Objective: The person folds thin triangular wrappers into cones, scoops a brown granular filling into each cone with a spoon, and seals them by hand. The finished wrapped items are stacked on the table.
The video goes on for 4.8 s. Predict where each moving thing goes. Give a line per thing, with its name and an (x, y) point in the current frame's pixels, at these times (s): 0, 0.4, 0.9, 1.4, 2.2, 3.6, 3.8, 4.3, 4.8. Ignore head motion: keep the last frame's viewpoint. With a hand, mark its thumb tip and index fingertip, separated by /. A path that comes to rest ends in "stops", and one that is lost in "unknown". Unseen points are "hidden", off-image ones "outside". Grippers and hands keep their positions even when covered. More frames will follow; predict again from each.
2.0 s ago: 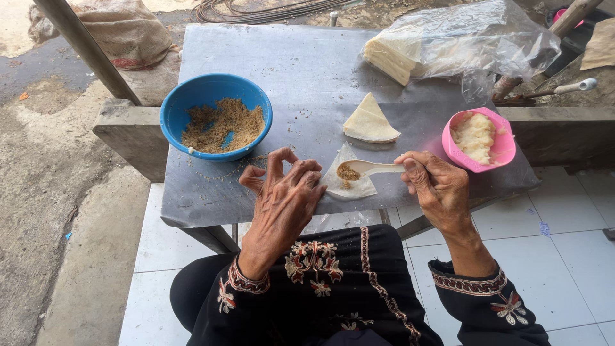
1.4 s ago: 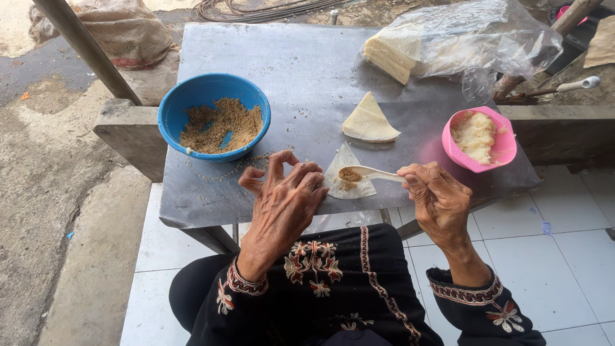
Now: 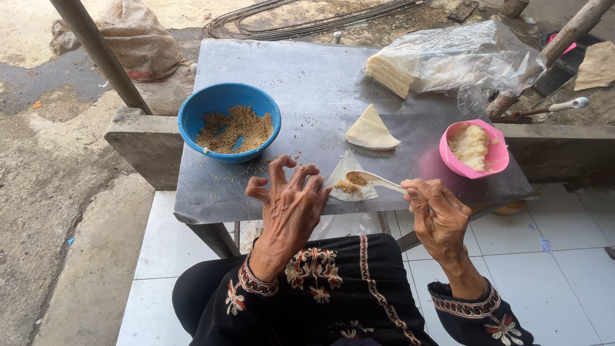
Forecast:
white plastic spoon: (375, 181) (374, 180) (375, 178) (386, 169) (251, 133) stops
left hand: (326, 192)/(321, 185) (323, 190)/(326, 188) (325, 191)/(320, 188) (321, 190)/(327, 185) (324, 207)/(338, 176) (335, 204)/(345, 193) (336, 204)/(344, 195) (332, 208)/(343, 197) (333, 210)/(344, 198)
right hand: (408, 191)/(406, 180) (407, 193)/(406, 182) (405, 192)/(404, 181) (419, 178)/(413, 171) (286, 142)/(270, 120) (366, 196)/(375, 179) (374, 192)/(380, 182) (365, 195)/(368, 188) (357, 196)/(358, 183)

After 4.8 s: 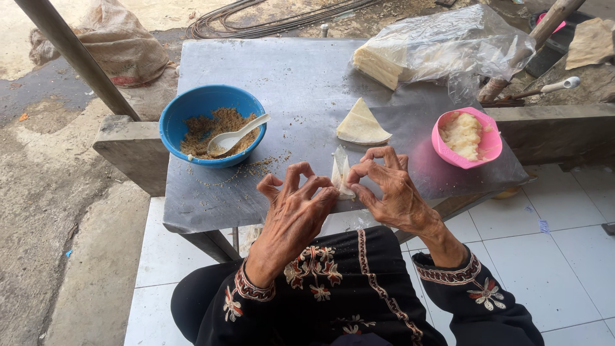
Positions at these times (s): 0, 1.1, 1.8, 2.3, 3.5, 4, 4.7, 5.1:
thin triangular wrapper: (341, 177) (340, 170) (338, 171) (335, 173) (336, 170) (336, 168) (339, 163) (339, 162)
left hand: (325, 209)/(336, 196) (321, 199)/(334, 181) (332, 175)/(333, 165) (329, 178)/(329, 170) (330, 175)/(329, 168) (331, 178)/(333, 170) (329, 175)/(335, 166) (330, 172)/(332, 164)
right hand: (349, 193)/(349, 180) (345, 205)/(343, 181) (345, 176)/(339, 167) (339, 179)/(341, 166) (341, 177)/(339, 168) (339, 175)/(338, 166) (340, 174)/(341, 163) (342, 171)/(341, 160)

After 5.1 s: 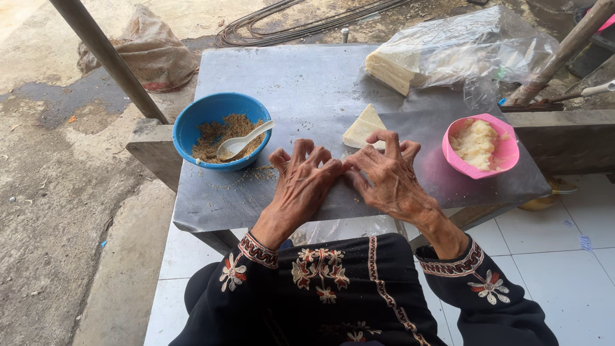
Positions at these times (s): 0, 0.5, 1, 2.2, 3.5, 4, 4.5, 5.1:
thin triangular wrapper: (344, 166) (340, 165) (343, 160) (336, 136) hidden hidden hidden hidden
thin triangular wrapper: (365, 127) (365, 127) (365, 127) (365, 127) (365, 127) (365, 127) (350, 153) (348, 128)
left hand: (335, 176)/(337, 169) (335, 175)/(341, 164) (329, 175)/(343, 153) (342, 255)/(335, 248) (311, 229)/(307, 231) (289, 230)/(288, 229) (305, 229)/(292, 226) (324, 239)/(307, 230)
right hand: (347, 175)/(346, 165) (345, 173)/(348, 164) (353, 169)/(346, 158) (339, 145)/(334, 134) (341, 216)/(343, 213) (347, 267)/(343, 262) (362, 173)/(359, 163) (358, 122)/(350, 121)

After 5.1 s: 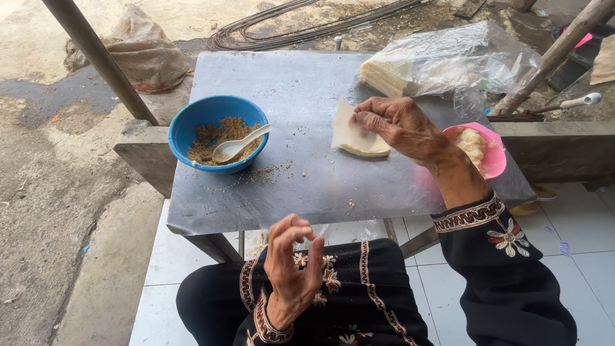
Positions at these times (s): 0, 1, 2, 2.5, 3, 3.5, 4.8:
thin triangular wrapper: (350, 127) (354, 251) (357, 250) (346, 246) (365, 249) (362, 203) (359, 242)
left hand: (325, 234)/(310, 225) (344, 252)/(348, 242) (338, 263)/(349, 265) (330, 256)/(342, 260) (332, 257)/(350, 259) (330, 262)/(332, 255) (341, 242)/(335, 205)
right hand: (361, 121)/(352, 120) (364, 266)/(352, 237) (365, 243)/(358, 246) (366, 264)/(353, 244) (366, 245)/(365, 235) (364, 184)/(362, 202) (376, 242)/(366, 236)

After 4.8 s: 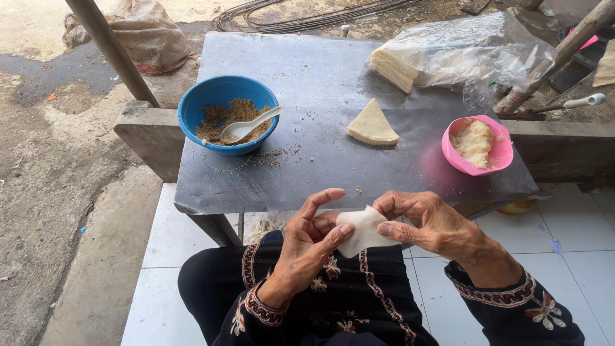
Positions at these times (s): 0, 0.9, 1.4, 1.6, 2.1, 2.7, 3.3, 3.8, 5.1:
thin triangular wrapper: (363, 232) (335, 163) (345, 176) stops
left hand: (349, 229)/(342, 192) (317, 204)/(298, 176) (338, 209)/(328, 190) (338, 210)/(329, 188) (351, 217)/(340, 179) (349, 215)/(336, 178) (351, 214)/(340, 182) (344, 211)/(336, 186) (342, 219)/(336, 193)
right hand: (383, 230)/(373, 225) (346, 171)/(346, 162) (362, 210)/(363, 186) (375, 209)/(379, 189) (490, 184)/(496, 159) (481, 182)/(487, 165) (480, 177)/(488, 162) (368, 164)/(346, 151) (364, 166)/(345, 155)

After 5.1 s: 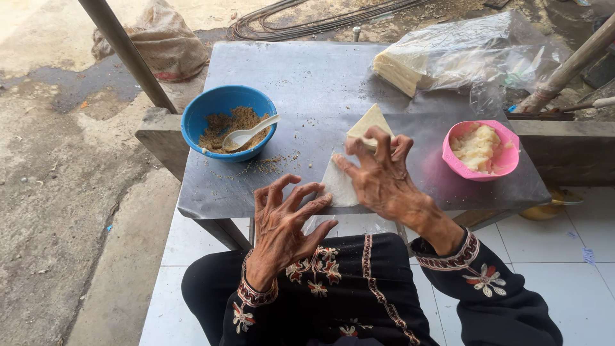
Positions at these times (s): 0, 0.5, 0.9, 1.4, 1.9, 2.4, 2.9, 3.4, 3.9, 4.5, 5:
white plastic spoon: (250, 134) (250, 134) (249, 131) (246, 134) (277, 112) (370, 168) (369, 181) (367, 162) (244, 129) (244, 140) (244, 140)
left hand: (335, 226)/(329, 201) (335, 228)/(329, 202) (242, 162)/(179, 133) (243, 160)/(191, 132) (242, 165)/(190, 137) (331, 218)/(313, 193) (332, 214)/(324, 197) (322, 205)/(321, 199) (322, 199)/(324, 191) (332, 203)/(333, 193) (337, 209)/(340, 189)
right hand: (359, 173)/(340, 162) (359, 194)/(351, 190) (263, 121)/(257, 107) (242, 123)/(249, 128) (284, 103)/(288, 108) (387, 162)/(385, 162) (385, 184)/(387, 177) (384, 161)/(390, 157) (250, 138)/(242, 115) (374, 206)/(379, 196) (359, 204)/(359, 196)

